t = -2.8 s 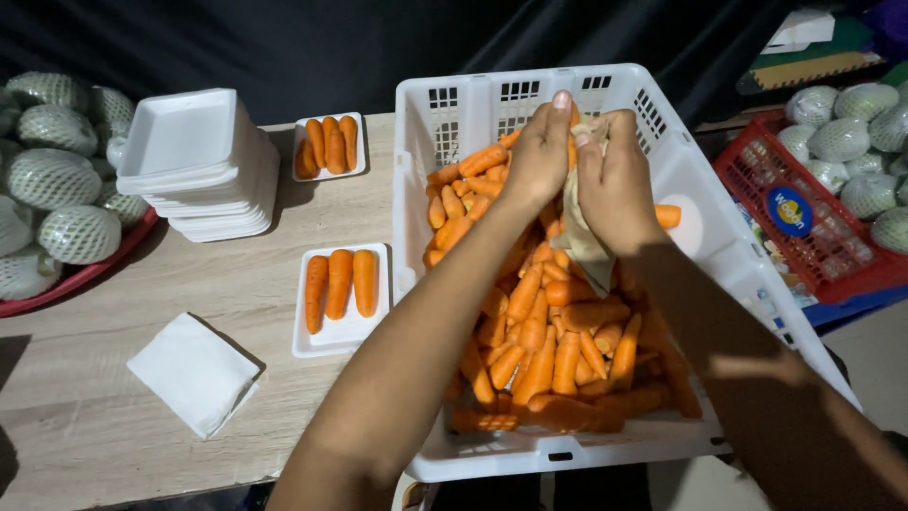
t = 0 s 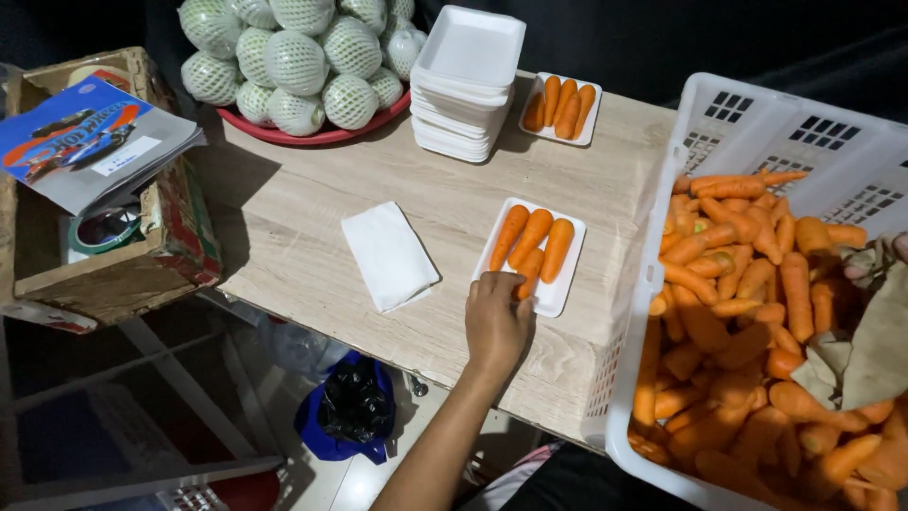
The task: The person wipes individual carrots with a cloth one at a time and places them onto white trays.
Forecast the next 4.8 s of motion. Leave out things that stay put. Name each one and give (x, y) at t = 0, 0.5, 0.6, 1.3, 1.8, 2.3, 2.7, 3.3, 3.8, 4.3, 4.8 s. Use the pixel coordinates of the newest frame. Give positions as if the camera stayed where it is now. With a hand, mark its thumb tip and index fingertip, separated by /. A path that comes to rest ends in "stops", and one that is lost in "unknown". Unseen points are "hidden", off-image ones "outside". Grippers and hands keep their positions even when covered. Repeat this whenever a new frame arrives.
beige cloth: hidden hidden hidden (850, 334) (859, 324) (851, 322) (860, 327) (865, 319) (855, 327) (890, 327) (880, 332)
slender carrot: hidden hidden hidden hidden (881, 193) (893, 228) (902, 256) (899, 244) (896, 233) outside (866, 204)
left hand: (530, 303)/(522, 283) (529, 297)/(529, 280) (528, 296)/(528, 279) (714, 268)/(718, 254) (873, 186)/(853, 217) (869, 206)/(867, 235) (898, 228)/(884, 257) (872, 211)/(866, 226) (907, 237)/(895, 260) outside/(895, 236) (893, 189)/(868, 194)

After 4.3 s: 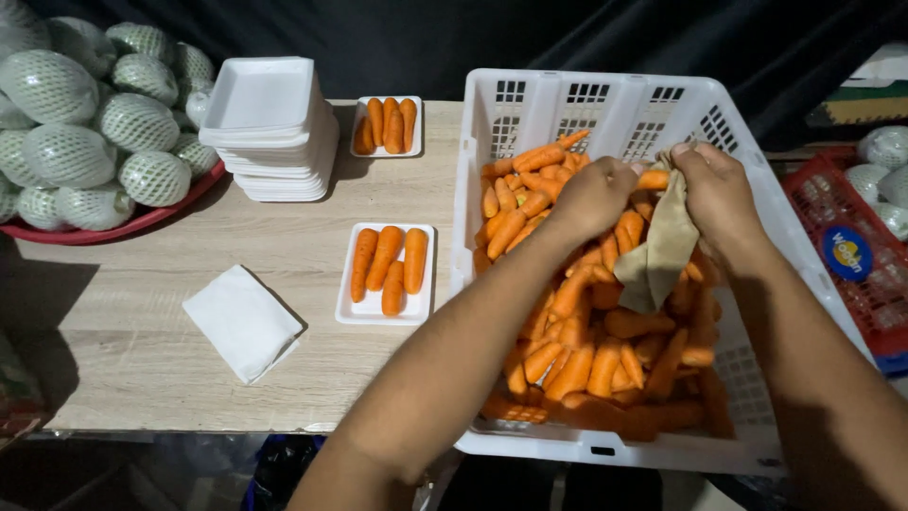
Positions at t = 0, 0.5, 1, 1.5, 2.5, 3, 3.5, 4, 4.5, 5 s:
beige cloth: (661, 244) (645, 253) (648, 257) (641, 264) (642, 255) (645, 257) (650, 253) (642, 263) (646, 257) (634, 244)
slender carrot: (650, 179) (604, 153) (614, 155) (625, 144) (617, 146) (615, 142) (639, 143) (624, 142) (613, 141) hidden
left hand: (638, 163)/(640, 171) (615, 136)/(609, 143) (624, 150)/(607, 138) (639, 152)/(624, 135) (633, 134)/(618, 139) (635, 140)/(612, 140) (633, 145)/(637, 125) (641, 152)/(616, 143) (616, 132)/(617, 134) (619, 155)/(629, 185)
right hand: (675, 148)/(662, 158) (603, 190)/(611, 174) (603, 199)/(621, 174) (613, 191)/(624, 176) (624, 182)/(637, 174) (620, 179)/(637, 168) (606, 192)/(618, 189) (615, 187)/(634, 173) (592, 192)/(607, 184) (636, 155)/(642, 140)

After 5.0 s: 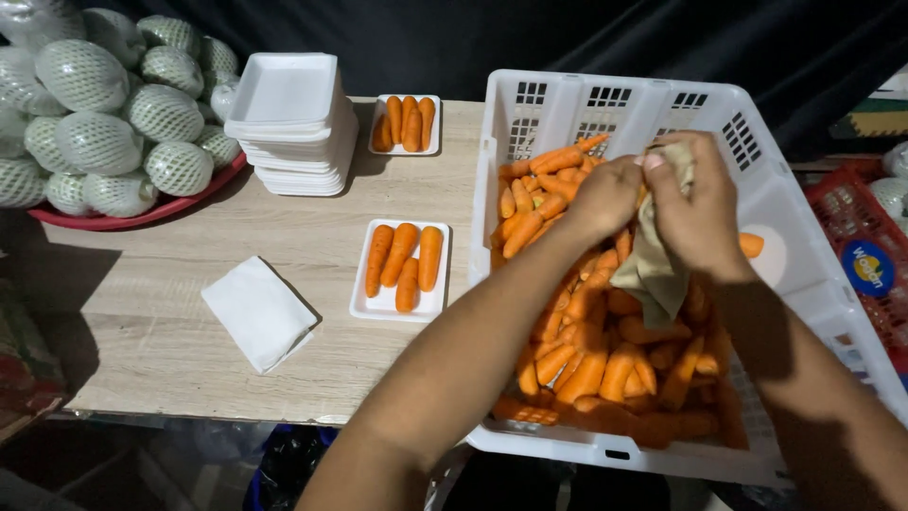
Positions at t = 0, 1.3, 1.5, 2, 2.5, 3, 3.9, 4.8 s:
beige cloth: (654, 248) (670, 258) (680, 249) (684, 247) (682, 254) (692, 233) (689, 241) (663, 257)
slender carrot: hidden (661, 191) (675, 190) (664, 183) (681, 194) (703, 186) (693, 188) (645, 166)
left hand: (641, 159)/(649, 189) (670, 198)/(677, 169) (679, 207)/(685, 167) (662, 199)/(650, 189) (686, 214)/(683, 191) (670, 217)/(684, 186) (681, 210)/(694, 179) (662, 156)/(634, 173)
right hand: (659, 158)/(666, 144) (677, 160)/(677, 153) (703, 152)/(705, 152) (697, 147)/(695, 154) (700, 160)/(701, 168) (741, 144)/(713, 144) (729, 146)/(732, 148) (635, 189)/(659, 156)

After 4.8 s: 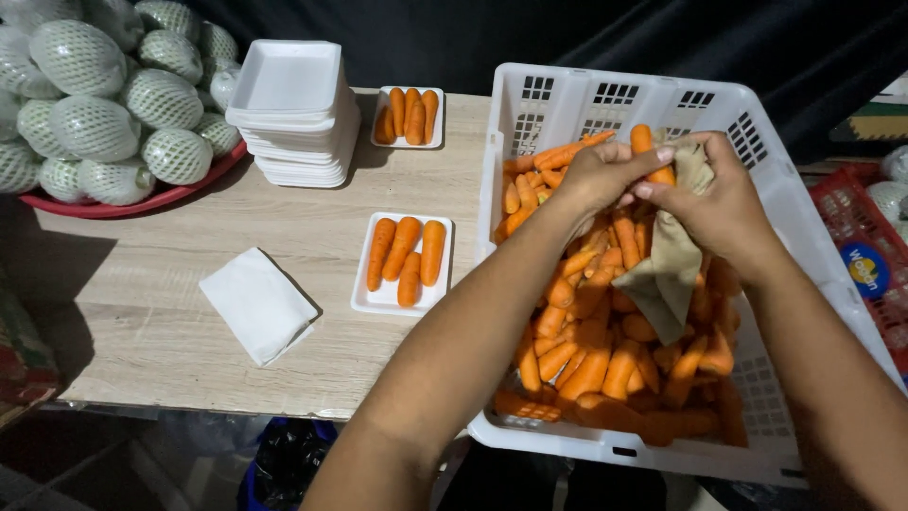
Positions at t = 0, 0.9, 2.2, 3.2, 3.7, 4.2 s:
beige cloth: (671, 255) (702, 270) (686, 282) (682, 288) stops
slender carrot: (655, 163) (645, 135) (351, 275) (379, 267) (376, 270) (386, 277)
left hand: (672, 154)/(643, 170) (637, 129)/(639, 118) (340, 283)/(325, 269) (394, 264)/(373, 261) (376, 264)/(363, 262) (356, 299)/(358, 302)
right hand: (645, 186)/(670, 154) (653, 203)/(665, 227) (629, 233)/(645, 262) (620, 240)/(644, 272) stops

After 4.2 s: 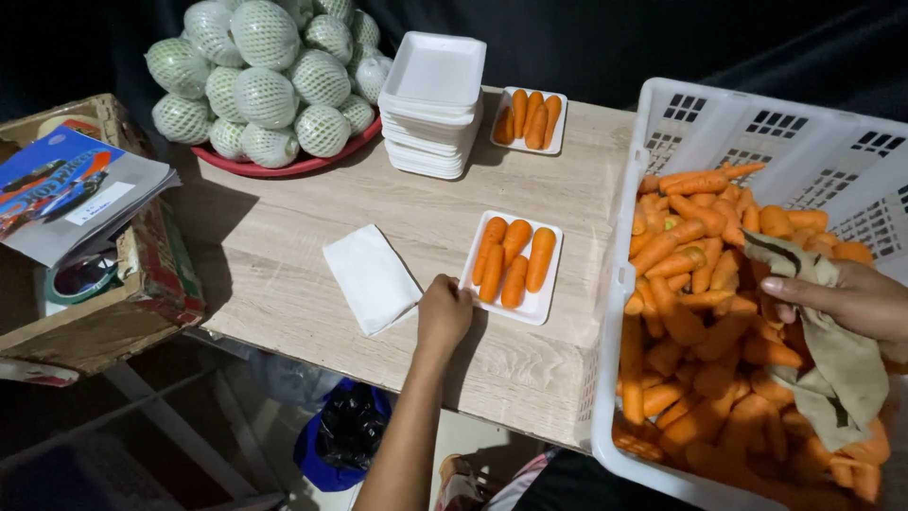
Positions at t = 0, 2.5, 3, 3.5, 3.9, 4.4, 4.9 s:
beige cloth: (831, 345) hidden hidden (826, 318) (856, 311) outside outside
short carrot: (515, 281) (541, 103) stops
slender carrot: (492, 273) (521, 98) stops
white foam tray with carrots: (512, 267) (542, 94) stops
empty white foam tray: (434, 72) (434, 72) (443, 71) outside outside (878, 226) (857, 235)
left hand: (461, 288)/(460, 292) (528, 110)/(516, 108) (383, 70)/(377, 70) outside outside (883, 169)/(879, 178) (882, 160)/(884, 185)

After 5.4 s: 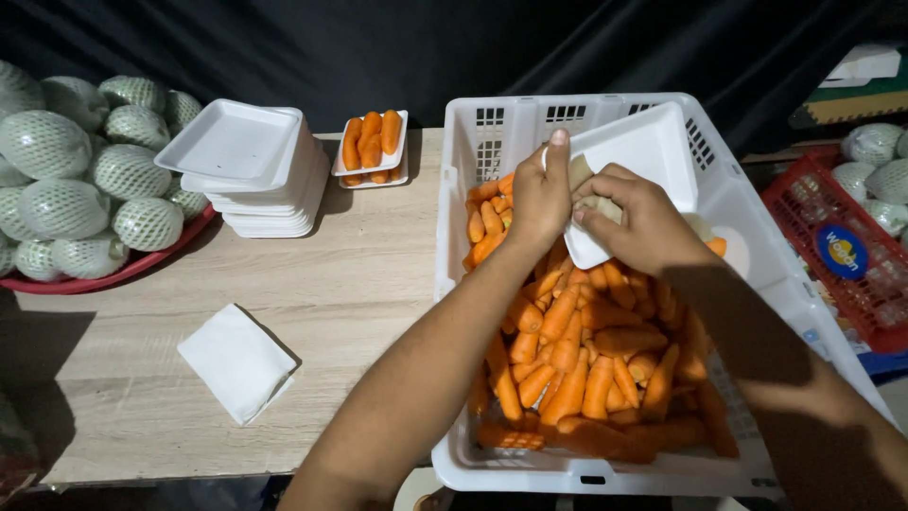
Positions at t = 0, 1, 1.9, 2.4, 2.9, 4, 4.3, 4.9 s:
beige cloth: (600, 199) (632, 174) (607, 241) (640, 245) (646, 249) (675, 221) (702, 215) (687, 208)
empty white foam tray: (638, 168) (623, 203) (622, 156) (509, 77) (340, 265) (370, 305) stops
left hand: (560, 140)/(580, 163) (604, 166)/(612, 151) (577, 145)/(583, 127) (433, 110)/(439, 101) (296, 313)/(295, 300) (507, 155)/(501, 130) (600, 222)/(589, 208) (603, 225)/(588, 232)
right hand: (579, 215)/(572, 206) (619, 186)/(629, 158) (600, 230)/(595, 207) (629, 219)/(613, 197) (645, 193)/(636, 181) (706, 159)/(703, 143) (753, 130)/(755, 119) (720, 145)/(707, 135)

